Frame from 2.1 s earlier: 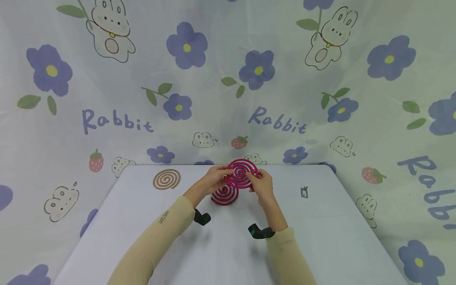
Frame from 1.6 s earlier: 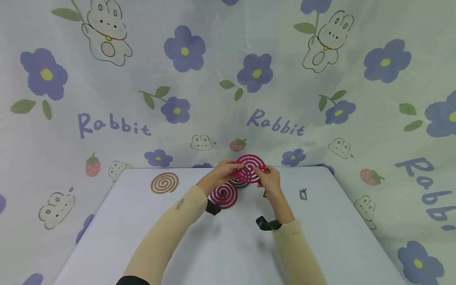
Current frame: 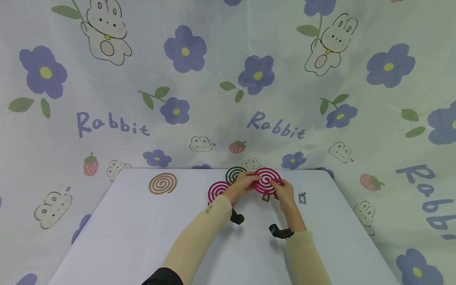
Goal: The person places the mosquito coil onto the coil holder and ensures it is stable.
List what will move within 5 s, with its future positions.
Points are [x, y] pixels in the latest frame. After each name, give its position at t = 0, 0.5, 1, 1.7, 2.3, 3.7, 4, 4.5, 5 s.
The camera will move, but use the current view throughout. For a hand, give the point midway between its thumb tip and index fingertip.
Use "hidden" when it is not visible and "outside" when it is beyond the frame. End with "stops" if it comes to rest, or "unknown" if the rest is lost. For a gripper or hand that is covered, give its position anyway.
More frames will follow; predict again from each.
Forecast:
pink mosquito coil: [266, 180] [266, 184] [267, 187] [268, 189] stops
left hand: [257, 175] [257, 179] [258, 183] [259, 185] [259, 186] [259, 189] stops
right hand: [270, 181] [270, 184] [270, 188] [271, 190] stops

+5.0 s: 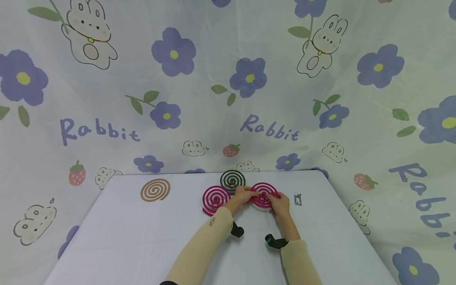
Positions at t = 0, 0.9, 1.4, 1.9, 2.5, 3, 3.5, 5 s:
left hand: [254, 194] [253, 193] [251, 193] [250, 195] [246, 198] [245, 206] [244, 217] [195, 235]
right hand: [266, 196] [268, 195] [269, 197] [272, 200] [272, 205] [262, 212] [251, 218] [216, 231]

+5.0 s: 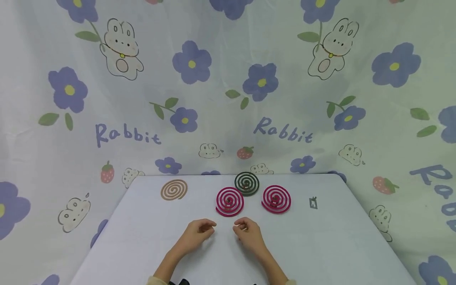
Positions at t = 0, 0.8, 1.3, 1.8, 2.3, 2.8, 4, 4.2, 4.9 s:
left hand: [210, 231] [186, 225] [174, 217] [168, 211] [164, 204] [161, 202] [163, 202] [164, 203] [165, 206]
right hand: [230, 229] [220, 231] [214, 231] [211, 233] [211, 233] [204, 231] [196, 227] [197, 226] [196, 216]

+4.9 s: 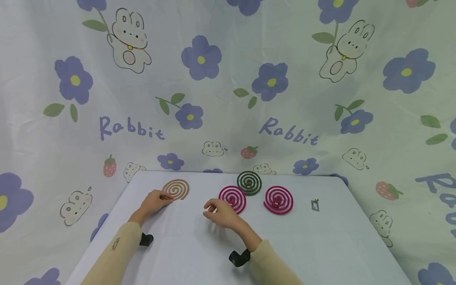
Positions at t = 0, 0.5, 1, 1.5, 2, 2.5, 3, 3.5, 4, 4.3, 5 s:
tan mosquito coil: [176, 189] [179, 195] [181, 200] [182, 204] [183, 206] [184, 209] stops
left hand: [166, 203] [168, 208] [169, 213] [170, 218] [170, 221] [171, 224] [171, 227] [170, 228] [164, 218] stops
right hand: [199, 214] [199, 205] [199, 200] [198, 199] [193, 205] [191, 209] [190, 214] [188, 216] stops

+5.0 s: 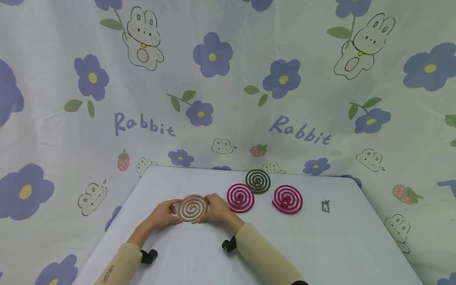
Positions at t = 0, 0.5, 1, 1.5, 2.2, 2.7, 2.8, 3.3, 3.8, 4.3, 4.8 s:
tan mosquito coil: [192, 207] [193, 205] [197, 205] [199, 204] [210, 200] [221, 205] [223, 206] [234, 210] [244, 207] [255, 200] [272, 189]
left hand: [176, 212] [177, 207] [179, 206] [180, 205] [194, 202] [207, 205] [209, 206] [221, 209] [231, 204] [245, 196] [262, 184]
right hand: [196, 213] [196, 209] [201, 204] [203, 200] [213, 201] [223, 204] [225, 205] [234, 207] [245, 204] [256, 198] [274, 186]

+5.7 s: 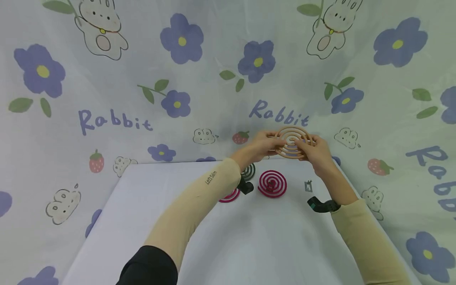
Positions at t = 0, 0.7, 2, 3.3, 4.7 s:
tan mosquito coil: [291, 142] [309, 148] [316, 170] [313, 179] [311, 180]
left hand: [282, 138] [301, 147] [308, 169] [305, 177] [302, 180]
right hand: [295, 140] [312, 147] [319, 173] [316, 180] [314, 182]

